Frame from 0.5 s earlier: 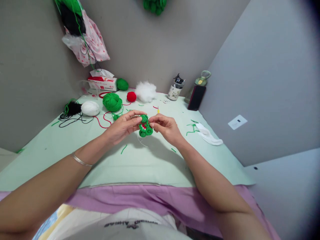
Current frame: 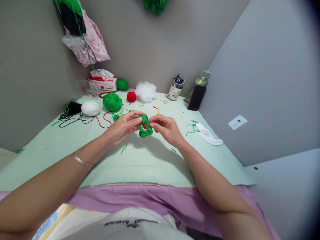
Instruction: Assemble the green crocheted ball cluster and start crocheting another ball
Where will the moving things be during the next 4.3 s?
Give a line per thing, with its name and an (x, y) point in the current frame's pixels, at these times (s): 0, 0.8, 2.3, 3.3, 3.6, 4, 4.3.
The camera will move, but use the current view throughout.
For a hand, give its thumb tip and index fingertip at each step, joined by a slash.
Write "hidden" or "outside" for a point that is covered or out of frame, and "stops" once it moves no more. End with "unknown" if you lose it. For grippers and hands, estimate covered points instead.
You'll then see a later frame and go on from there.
green crocheted ball cluster: (145, 127) (145, 128) (150, 140) (140, 143) (138, 141) (147, 137) (148, 138)
metal yarn needle: hidden hidden (158, 124) (151, 125) (152, 123) (155, 120) (166, 106)
left hand: (144, 118)/(146, 116) (144, 120)/(146, 118) (152, 127)/(153, 133) (150, 126)/(147, 133) (149, 122)/(146, 131) (150, 129)/(153, 128) (153, 132)/(153, 130)
right hand: (149, 124)/(148, 123) (149, 123)/(150, 125) (157, 114)/(159, 118) (151, 119)/(153, 122) (153, 118)/(153, 122) (156, 115)/(155, 116) (167, 108)/(166, 110)

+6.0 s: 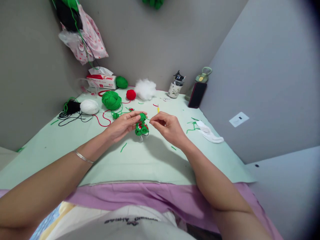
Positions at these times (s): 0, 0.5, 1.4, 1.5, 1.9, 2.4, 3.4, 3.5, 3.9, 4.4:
green crocheted ball cluster: (142, 125) (144, 126) (144, 127) (143, 127) (144, 129) (146, 136) (142, 140) stops
metal yarn needle: (149, 120) (148, 121) (148, 121) (148, 121) (149, 122) (151, 122) (154, 124) (154, 121) hidden hidden
left hand: (144, 116)/(148, 115) (145, 122)/(146, 116) (147, 124)/(143, 117) (146, 123)/(142, 115) (147, 125)/(145, 118) (150, 125)/(149, 124) (152, 129)/(152, 129) (151, 128)/(152, 128) (151, 126)/(153, 128) (150, 124)/(152, 128)
right hand: (152, 122)/(150, 126) (150, 122)/(149, 126) (147, 121)/(149, 124) (149, 123)/(148, 123) (148, 124)/(147, 116) (151, 122)/(152, 124) (153, 116)/(152, 114) (153, 116)/(152, 114) (153, 114)/(152, 114) (153, 114)/(149, 119)

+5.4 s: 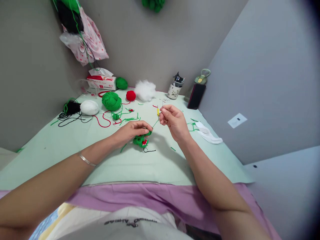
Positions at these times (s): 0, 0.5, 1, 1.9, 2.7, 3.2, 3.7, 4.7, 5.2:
green crocheted ball cluster: (142, 139) (143, 140) (144, 136) (152, 138) (138, 124) (139, 125) (140, 131) stops
metal yarn needle: (162, 105) (133, 135) (139, 128) (149, 117) (145, 122) (145, 122) (148, 122) stops
short black yarn scrap: (149, 151) (150, 149) (151, 150) (152, 144) stops
left hand: (151, 131)/(151, 131) (148, 124)/(147, 124) (146, 124)/(143, 123) (154, 142)/(157, 132) (143, 124)/(141, 115) (145, 126)/(143, 118) (146, 126)/(146, 119) (148, 129)/(146, 121) (148, 125)/(143, 119)
right hand: (161, 109)/(161, 112) (141, 133)/(136, 136) (150, 124)/(145, 123) (152, 118)/(148, 118) (149, 124)/(145, 126) (148, 125)/(145, 127) (150, 124)/(147, 126) (152, 125)/(148, 128) (150, 124)/(149, 124)

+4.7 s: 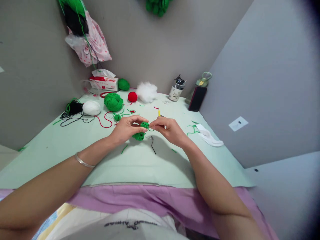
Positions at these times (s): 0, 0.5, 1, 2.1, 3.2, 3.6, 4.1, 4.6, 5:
green crocheted ball cluster: (140, 133) (142, 132) (140, 136) (141, 143) (141, 132) stops
orange-handled thread snips: (170, 121) (170, 121) (170, 121) hidden (155, 119) (153, 120) (157, 120) (161, 120) (158, 117)
metal yarn needle: (150, 125) (150, 123) hidden (153, 123) hidden hidden hidden (155, 127) (157, 123)
left hand: (149, 130)/(148, 123) (149, 126)/(145, 120) (150, 132)/(148, 127) (152, 133)/(149, 134) (146, 126)/(148, 114) (146, 127)/(149, 114) (148, 130)/(151, 116) (145, 120)/(148, 118) (138, 116)/(140, 109)
right hand: (153, 126)/(149, 129) (151, 125)/(151, 126) (149, 127)/(148, 129) (155, 120)/(156, 125) (157, 118)/(156, 125) (153, 122)/(156, 129) (150, 125)/(155, 132) (164, 119)/(164, 116) (154, 128)/(154, 130)

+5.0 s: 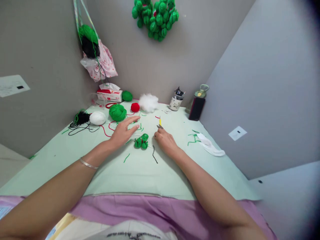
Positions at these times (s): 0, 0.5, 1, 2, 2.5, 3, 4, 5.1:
small green crocheted ball: (121, 125) (120, 123) (132, 120) (160, 125) (155, 130) hidden hidden hidden
metal yarn needle: (158, 133) (160, 129) (162, 124) hidden hidden (155, 127) (148, 131) (149, 132)
left hand: (140, 125)/(142, 119) (123, 128)/(124, 125) (134, 115)/(134, 121) (154, 140)/(154, 148) (141, 121)/(145, 126) (147, 130)/(151, 134) (143, 135)/(149, 135) (143, 134)/(151, 129)
right hand: (156, 137)/(155, 139) (161, 136)/(156, 133) (161, 125)/(160, 125) (161, 124)/(161, 124) (155, 128)/(155, 129) (158, 126)/(158, 127) (150, 135)/(146, 136) (150, 133)/(146, 137)

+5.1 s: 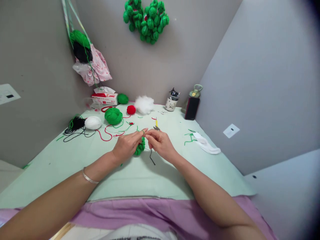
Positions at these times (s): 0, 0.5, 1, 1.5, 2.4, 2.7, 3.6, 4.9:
left hand: (139, 137)/(147, 131) (139, 137)/(147, 132) (141, 137)/(148, 129) (141, 139)/(148, 131) (142, 140)/(149, 134) (144, 137)/(146, 142) (141, 137)/(145, 142) (143, 141)/(148, 137)

